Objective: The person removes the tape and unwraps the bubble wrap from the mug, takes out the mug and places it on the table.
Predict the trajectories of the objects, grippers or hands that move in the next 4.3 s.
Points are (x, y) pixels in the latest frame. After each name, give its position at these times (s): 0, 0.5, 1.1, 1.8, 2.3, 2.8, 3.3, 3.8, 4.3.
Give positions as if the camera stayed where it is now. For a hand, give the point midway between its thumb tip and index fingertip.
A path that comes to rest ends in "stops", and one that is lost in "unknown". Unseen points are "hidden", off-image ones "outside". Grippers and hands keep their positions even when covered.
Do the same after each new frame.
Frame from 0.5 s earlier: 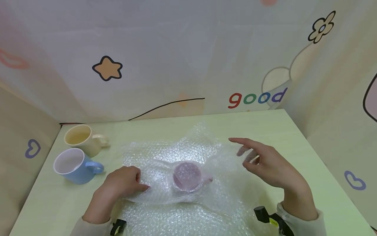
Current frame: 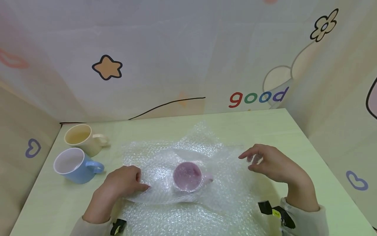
left hand: (148, 183) (148, 183) (148, 183) (148, 183) (148, 183) (149, 182) (152, 175) (157, 167) (157, 168)
right hand: (243, 160) (244, 164) (244, 168) (242, 169) (243, 169) (239, 167) (233, 162) stops

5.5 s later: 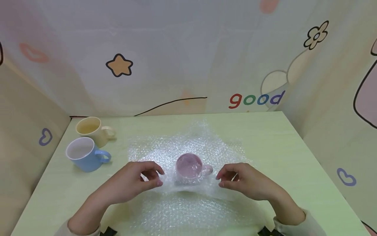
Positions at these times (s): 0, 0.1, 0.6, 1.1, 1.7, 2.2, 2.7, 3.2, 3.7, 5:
pink mug: (190, 169) (190, 169) (190, 169) (190, 169) (190, 169) (190, 169) (190, 169) (190, 169) (190, 169) (170, 149)
clear bubble wrap sheet: (191, 168) (191, 169) (190, 174) (190, 176) (190, 177) (190, 176) (189, 175) (183, 176) stops
left hand: (167, 177) (167, 179) (171, 195) (178, 213) (179, 216) (179, 210) (180, 209) (178, 196) (185, 167) (174, 149)
right hand: (219, 179) (219, 181) (212, 196) (203, 210) (195, 213) (194, 214) (191, 213) (209, 187) (210, 166) (188, 149)

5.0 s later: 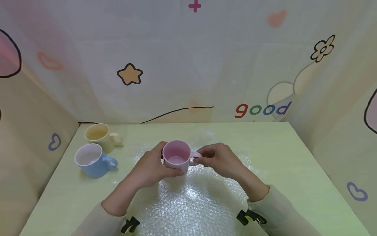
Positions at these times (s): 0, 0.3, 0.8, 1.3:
pink mug: (177, 157) (162, 139) (149, 125) (144, 128)
left hand: (181, 157) (166, 137) (154, 124) (147, 126)
right hand: (195, 156) (182, 138) (167, 124) (162, 127)

